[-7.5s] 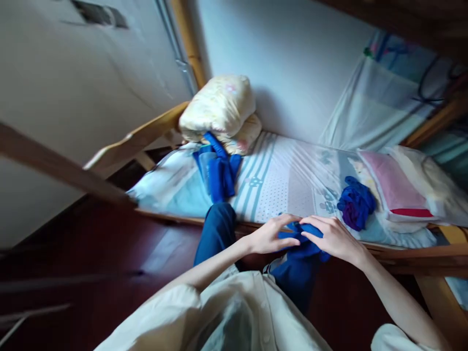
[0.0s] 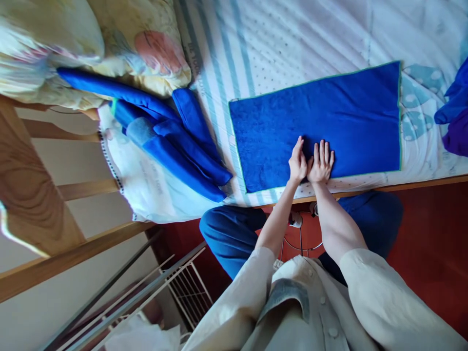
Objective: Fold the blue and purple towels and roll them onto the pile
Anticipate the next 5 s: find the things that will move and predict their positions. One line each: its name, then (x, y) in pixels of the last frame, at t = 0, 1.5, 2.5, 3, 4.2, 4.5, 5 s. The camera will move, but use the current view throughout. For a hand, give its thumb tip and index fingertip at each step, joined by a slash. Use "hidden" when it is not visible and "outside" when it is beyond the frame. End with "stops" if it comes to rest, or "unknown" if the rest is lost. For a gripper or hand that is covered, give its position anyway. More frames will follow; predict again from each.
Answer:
blue towel with green trim: (318, 129) (320, 126) (290, 132) (288, 135) (288, 132) (288, 129) (303, 134)
left hand: (305, 150)/(306, 135) (261, 114)/(254, 105) (295, 151)/(289, 135) (294, 152)/(290, 136) (293, 152)/(288, 135) (293, 152)/(288, 135) (294, 170)/(291, 153)
right hand: (313, 156)/(313, 143) (312, 157)/(313, 143) (300, 148)/(294, 132) (351, 106)/(352, 96) (379, 97)/(382, 78) (376, 132)/(377, 114) (383, 139)/(388, 127)

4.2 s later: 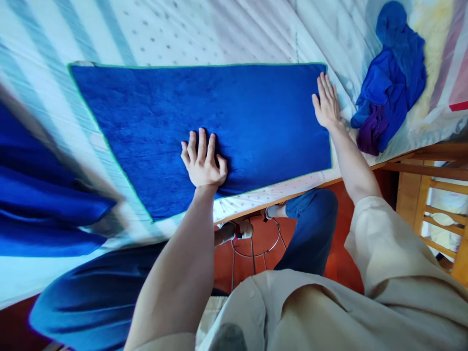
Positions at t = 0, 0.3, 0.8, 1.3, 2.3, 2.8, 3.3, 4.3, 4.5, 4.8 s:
blue towel with green trim: (212, 129) (211, 125) (234, 133) (239, 136) (242, 134) (248, 137) (267, 201) hidden hidden hidden
left hand: (226, 155)/(215, 132) (226, 155)/(215, 132) (230, 179)/(223, 156) (237, 210)/(240, 194) (235, 73)/(238, 60) (232, 51)/(232, 43) (189, 10)/outside unknown
right hand: (312, 97)/(313, 77) (313, 132)/(312, 113) (319, 139)/(321, 128) (263, 195)/(264, 192) (259, 182)/(257, 185) (262, 187)/(260, 191) (304, 217)/(299, 211) unknown

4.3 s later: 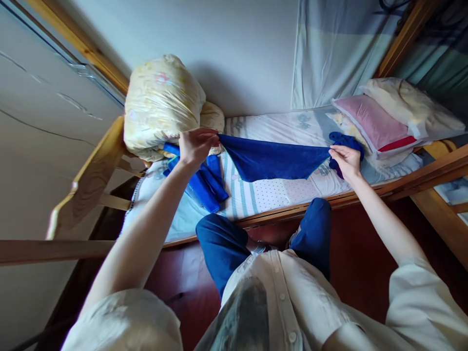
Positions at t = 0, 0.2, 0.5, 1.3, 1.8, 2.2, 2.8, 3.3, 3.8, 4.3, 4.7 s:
blue towel with green trim: (274, 159) (271, 168) (270, 184) (263, 159) (267, 178) (267, 181) (267, 184) (267, 187) (267, 187) (267, 186) (265, 181)
left hand: (221, 136)/(216, 134) (217, 155)/(210, 151) (217, 177)/(213, 173) (230, 177)/(226, 175) (245, 204)/(241, 202) (243, 211)/(240, 209) (244, 183)/(239, 184) (242, 173)/(242, 173) (243, 175)/(243, 174) (243, 176)/(240, 172) (255, 175)/(252, 172)
right hand: (326, 150)/(328, 147) (324, 159)/(327, 156) (320, 168)/(323, 165) (300, 167)/(302, 166) (295, 194)/(298, 193) (296, 199)/(303, 196) (288, 178)/(297, 177) (288, 167)/(291, 167) (286, 167)/(289, 166) (284, 165)/(287, 164) (276, 175)/(276, 168)

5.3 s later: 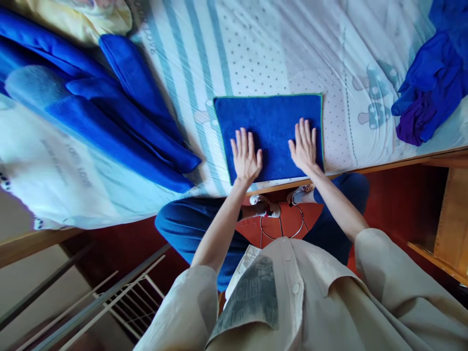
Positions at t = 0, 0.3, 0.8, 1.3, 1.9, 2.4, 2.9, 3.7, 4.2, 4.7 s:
blue towel with green trim: (271, 137) (271, 138) (277, 143) (279, 148) (278, 148) (277, 142) (274, 146) stops
left hand: (262, 149)/(252, 131) (256, 163)/(249, 147) (233, 182)/(231, 171) (235, 182)/(234, 179) (238, 180)/(237, 175) (238, 169)/(232, 170) (231, 167)/(232, 169) (229, 164)/(231, 168) stops
right hand: (287, 144)/(291, 123) (291, 160)/(293, 141) (324, 166)/(325, 159) (322, 169)/(326, 170) (320, 169)/(319, 165) (318, 159)/(318, 156) (318, 157)/(320, 159) (318, 154)/(318, 156) stops

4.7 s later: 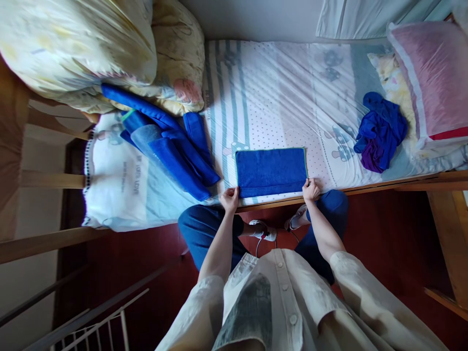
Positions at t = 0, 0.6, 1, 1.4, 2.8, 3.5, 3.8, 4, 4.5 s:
blue towel with green trim: (271, 172) (272, 172) (271, 171) (271, 168) (271, 175) (271, 175) (271, 175) (271, 179) (271, 181)
left hand: (236, 186)/(236, 190) (245, 198)/(250, 189) (237, 195)/(245, 187) (239, 186)/(239, 185) (235, 187)/(233, 188) (240, 195)/(248, 186) (236, 195)/(246, 186) (235, 196)/(244, 190) (234, 190)/(234, 191)
right hand: (306, 179)/(306, 181) (301, 192)/(294, 185) (306, 187)/(295, 181) (302, 180)/(300, 179) (303, 180)/(309, 186) (304, 189)/(297, 181) (307, 185)/(298, 182) (308, 189)/(299, 185) (304, 182)/(306, 184)

